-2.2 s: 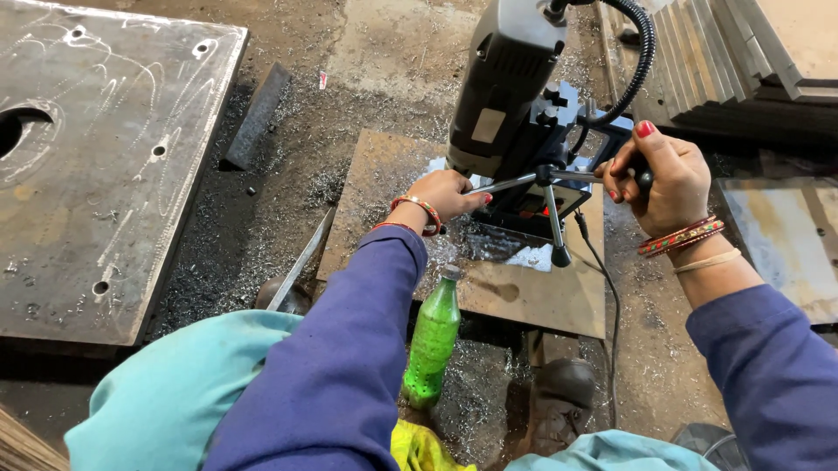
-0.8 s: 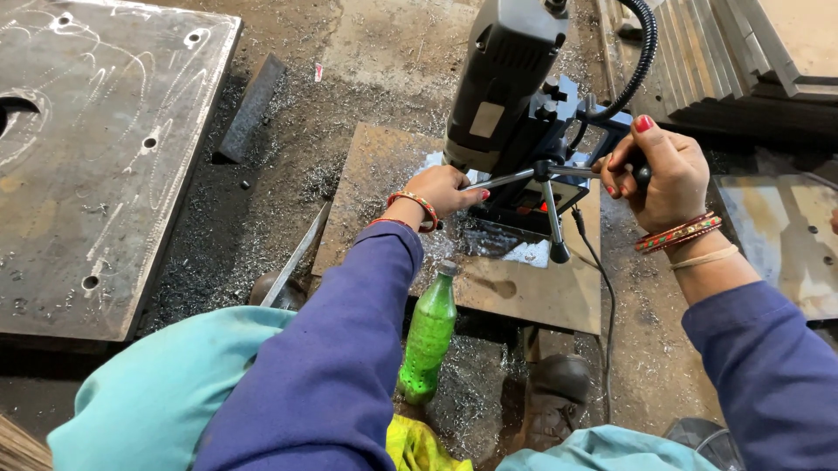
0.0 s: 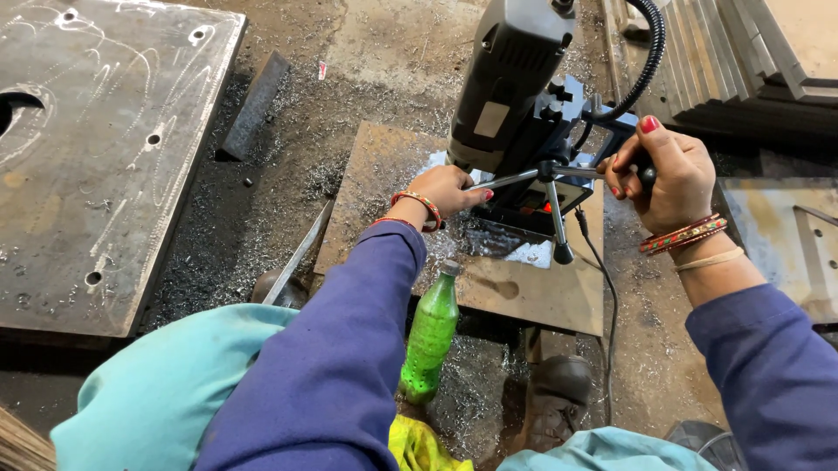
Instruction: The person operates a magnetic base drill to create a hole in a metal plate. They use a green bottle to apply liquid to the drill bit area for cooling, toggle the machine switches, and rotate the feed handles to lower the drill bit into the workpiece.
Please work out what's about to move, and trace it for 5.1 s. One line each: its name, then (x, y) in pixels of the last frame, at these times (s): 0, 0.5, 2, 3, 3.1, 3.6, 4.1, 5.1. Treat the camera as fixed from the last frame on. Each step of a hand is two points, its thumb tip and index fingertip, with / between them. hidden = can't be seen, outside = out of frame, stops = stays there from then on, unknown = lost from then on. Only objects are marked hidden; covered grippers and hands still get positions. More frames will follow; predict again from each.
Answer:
right hand: (652, 119)/(626, 165) (653, 118)/(627, 164) (652, 117)/(628, 165) (652, 114)/(626, 164) (650, 116)/(624, 163) (650, 116)/(623, 166) (648, 117)/(622, 165) (682, 116)/(623, 162)

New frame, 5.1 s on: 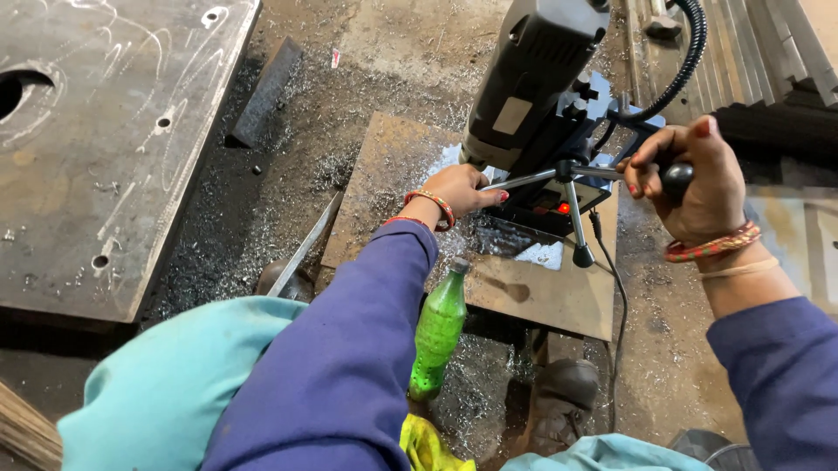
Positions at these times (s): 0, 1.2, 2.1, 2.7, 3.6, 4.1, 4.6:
green plastic bottle: (439, 330) (439, 330) (449, 330) (460, 313) (457, 310) (453, 316) (460, 330)
left hand: (506, 198)/(483, 200) (507, 195)/(480, 172) (463, 363)/(420, 335) (476, 325)/(438, 314) (471, 321)/(433, 303) (471, 331)/(433, 316) (473, 306)/(416, 283)
right hand: (716, 119)/(649, 165) (584, 211)/(576, 246) (589, 219)/(584, 257) stops

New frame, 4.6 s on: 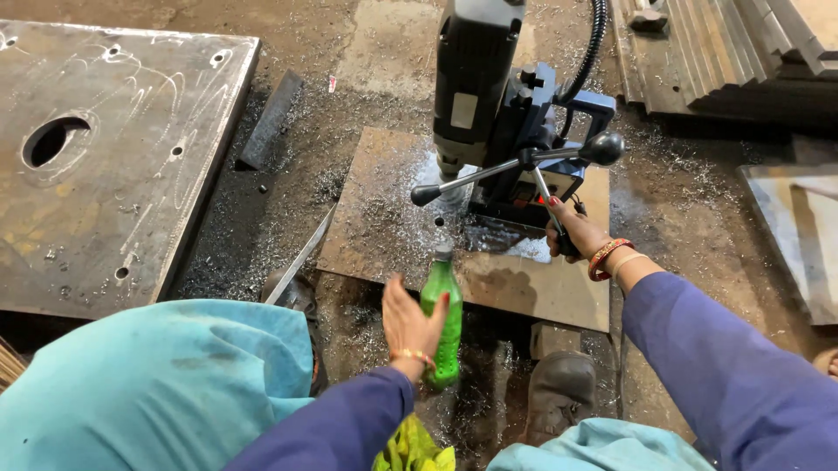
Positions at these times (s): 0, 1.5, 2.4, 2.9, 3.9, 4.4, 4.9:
left hand: (446, 290)/(391, 271) (445, 192)/(434, 188) (445, 194)/(432, 193) stops

